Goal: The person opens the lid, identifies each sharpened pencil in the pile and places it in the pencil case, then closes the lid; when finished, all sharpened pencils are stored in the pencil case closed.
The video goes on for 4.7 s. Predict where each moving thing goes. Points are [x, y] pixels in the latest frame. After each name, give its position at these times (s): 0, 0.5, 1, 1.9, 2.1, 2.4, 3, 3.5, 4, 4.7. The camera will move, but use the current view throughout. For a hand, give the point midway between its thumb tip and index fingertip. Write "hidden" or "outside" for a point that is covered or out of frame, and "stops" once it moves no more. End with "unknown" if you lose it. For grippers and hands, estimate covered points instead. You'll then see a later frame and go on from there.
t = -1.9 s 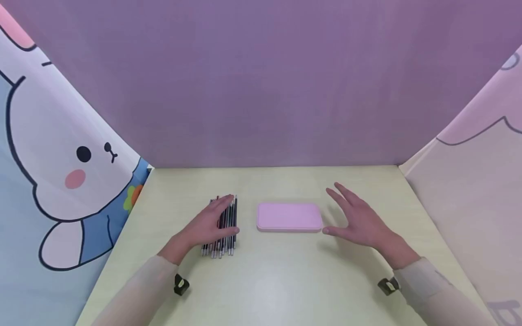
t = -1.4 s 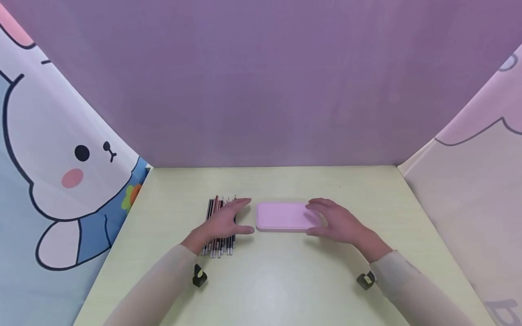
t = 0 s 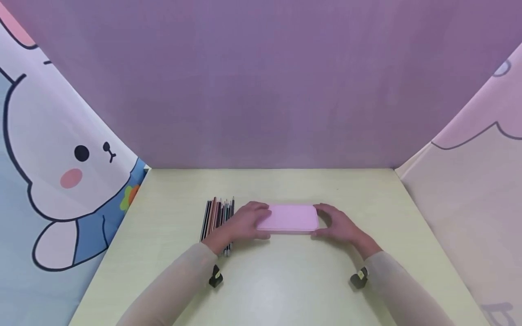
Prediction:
pink pencil case: [286, 219] [284, 221] [285, 220] [289, 218] [290, 218] [290, 217] [299, 217] [295, 218] [301, 217] [288, 217]
left hand: [270, 224] [267, 218] [277, 223] [281, 221] [282, 221] [282, 222] [288, 222] [285, 224] [292, 220] [279, 219]

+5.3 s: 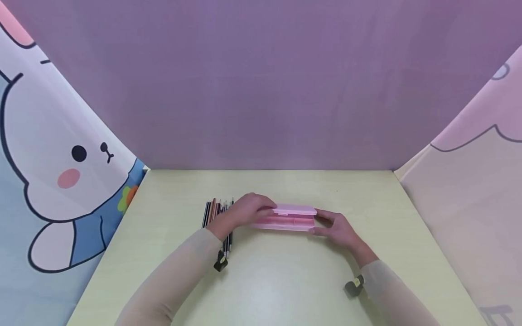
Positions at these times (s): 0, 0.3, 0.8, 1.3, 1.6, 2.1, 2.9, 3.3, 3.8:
left hand: [274, 210] [272, 205] [270, 200] [269, 199] [269, 197] [263, 192] [248, 189] stops

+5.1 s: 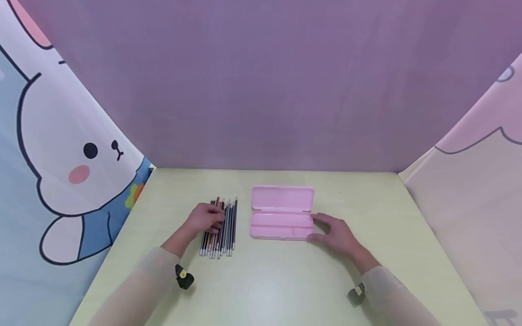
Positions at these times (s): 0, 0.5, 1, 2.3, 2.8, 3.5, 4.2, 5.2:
dark striped pencil: [235, 225] [235, 225] [235, 226] [236, 223] [239, 222] [235, 221] [234, 210] [276, 216]
left hand: [222, 216] [236, 215] [236, 215] [238, 215] [238, 216] [233, 215] [234, 207] [274, 216]

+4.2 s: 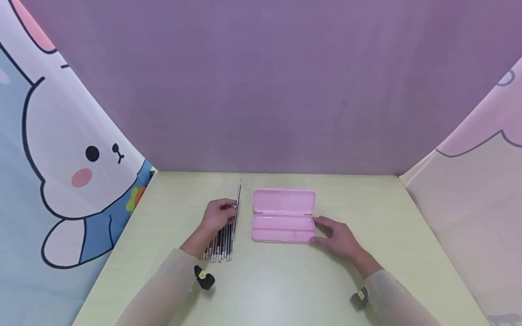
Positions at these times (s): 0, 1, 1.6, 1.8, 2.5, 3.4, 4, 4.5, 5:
dark striped pencil: [237, 210] [279, 215] [284, 218] [284, 221] [283, 226] stops
left hand: [236, 207] [277, 215] [282, 219] [283, 219] [276, 220] [235, 209] [233, 215] stops

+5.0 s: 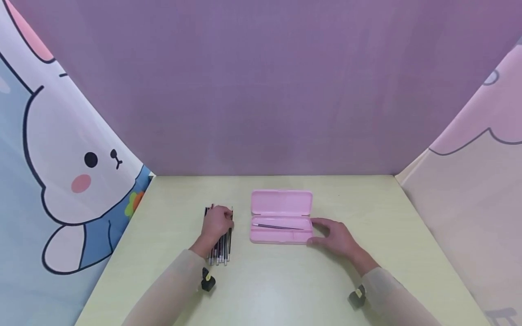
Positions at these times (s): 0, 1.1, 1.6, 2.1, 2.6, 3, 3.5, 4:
dark striped pencil: [231, 233] [232, 227] [246, 218] [270, 214] [278, 219] [278, 221] stops
left hand: [230, 220] [234, 212] [256, 210] [279, 212] [285, 219] [286, 222] [289, 222] [281, 215]

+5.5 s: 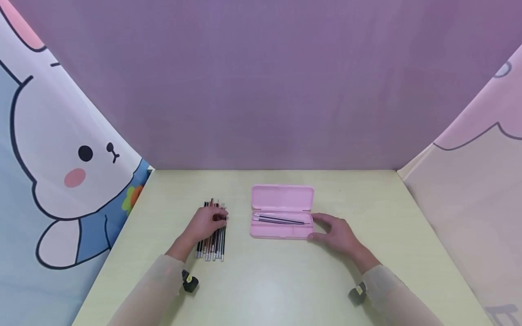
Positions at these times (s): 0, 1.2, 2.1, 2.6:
dark striped pencil: [223, 235] [228, 230] [226, 230] [230, 223]

